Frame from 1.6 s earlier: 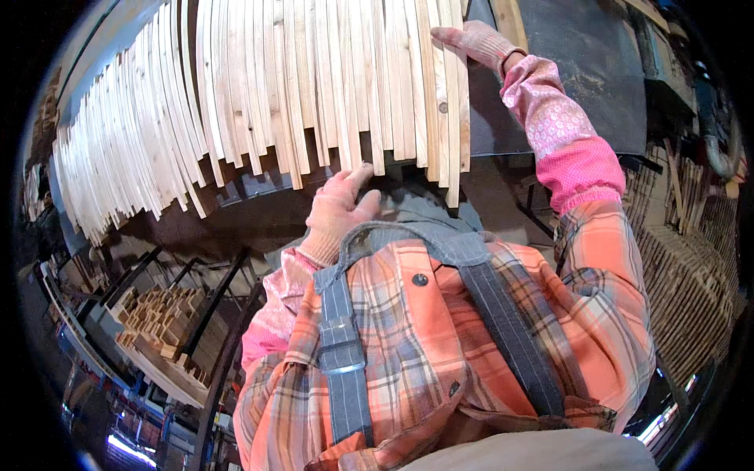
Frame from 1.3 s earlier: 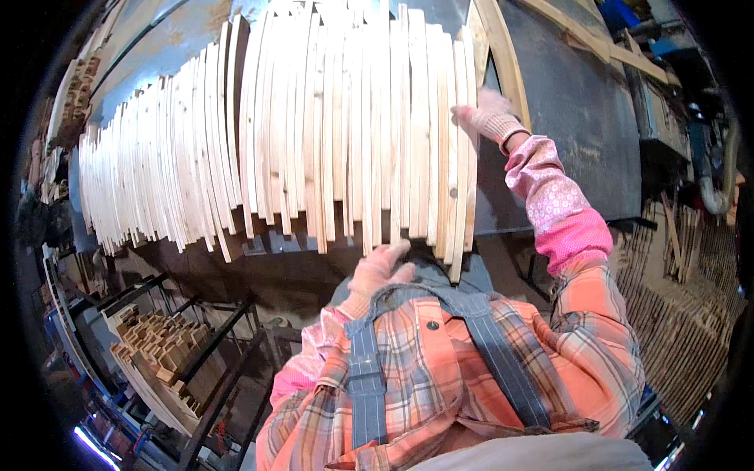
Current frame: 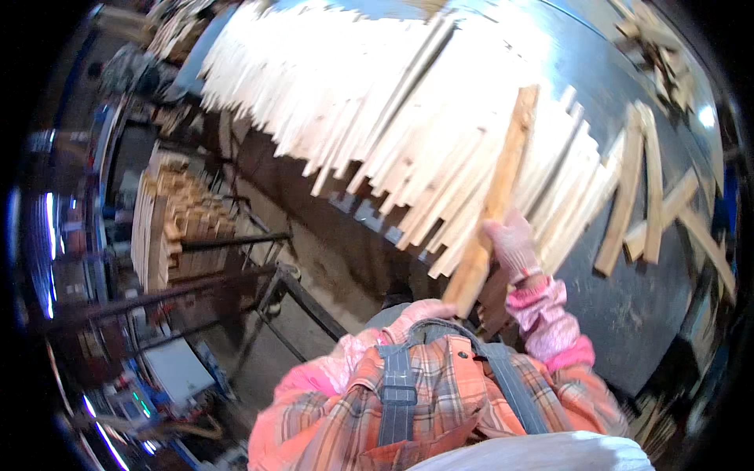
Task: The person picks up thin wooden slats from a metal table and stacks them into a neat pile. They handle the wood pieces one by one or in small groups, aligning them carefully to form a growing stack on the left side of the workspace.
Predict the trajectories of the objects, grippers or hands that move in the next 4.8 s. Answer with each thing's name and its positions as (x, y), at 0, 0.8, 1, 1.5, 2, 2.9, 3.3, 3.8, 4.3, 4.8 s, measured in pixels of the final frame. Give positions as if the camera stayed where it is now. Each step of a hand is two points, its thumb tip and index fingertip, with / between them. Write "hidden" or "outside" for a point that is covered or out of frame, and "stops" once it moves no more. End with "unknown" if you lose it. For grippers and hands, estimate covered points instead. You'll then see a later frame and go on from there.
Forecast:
tan wooden slat: (497, 194) (152, 222) (161, 213) (155, 216) (155, 216) (155, 216) hidden hidden hidden hidden
bunch of pale wooden slats: (465, 147) (465, 147) (465, 147) (483, 151) (501, 163) (481, 135) (443, 83) (432, 92) (435, 60) (479, 78)
left hand: (444, 308)/(459, 305) (166, 225)/(157, 227) (167, 226)/(161, 223) (218, 200)/(218, 193) (388, 134)/(381, 111) (444, 82)/(439, 62) (403, 41)/(399, 29) (319, 121)/(317, 117) (328, 110)/(333, 115) (376, 86)/(376, 88)
right hand: (487, 232)/(501, 215) (231, 198)/(216, 172) (283, 186)/(281, 159) (478, 205)/(506, 196) (584, 210)/(583, 228) (585, 181)/(577, 202) (537, 105)/(547, 133) (508, 96)/(523, 119) (505, 95)/(518, 111) (562, 79)/(567, 93)

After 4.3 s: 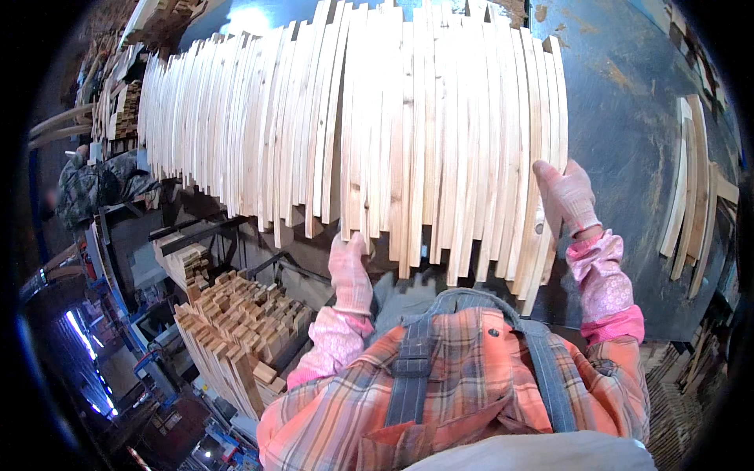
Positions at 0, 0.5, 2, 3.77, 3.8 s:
bunch of pale wooden slats: (454, 141) (492, 113) (471, 166) (550, 184) (539, 183)
left hand: (353, 235)/(358, 231) (387, 178)/(386, 177) (338, 136)/(338, 114) (527, 177)/(517, 140) (521, 176)/(511, 138)
right hand: (540, 166)/(550, 169) (584, 103)/(586, 109) (556, 140)/(562, 116) (485, 185)/(490, 172) (484, 194)/(488, 181)

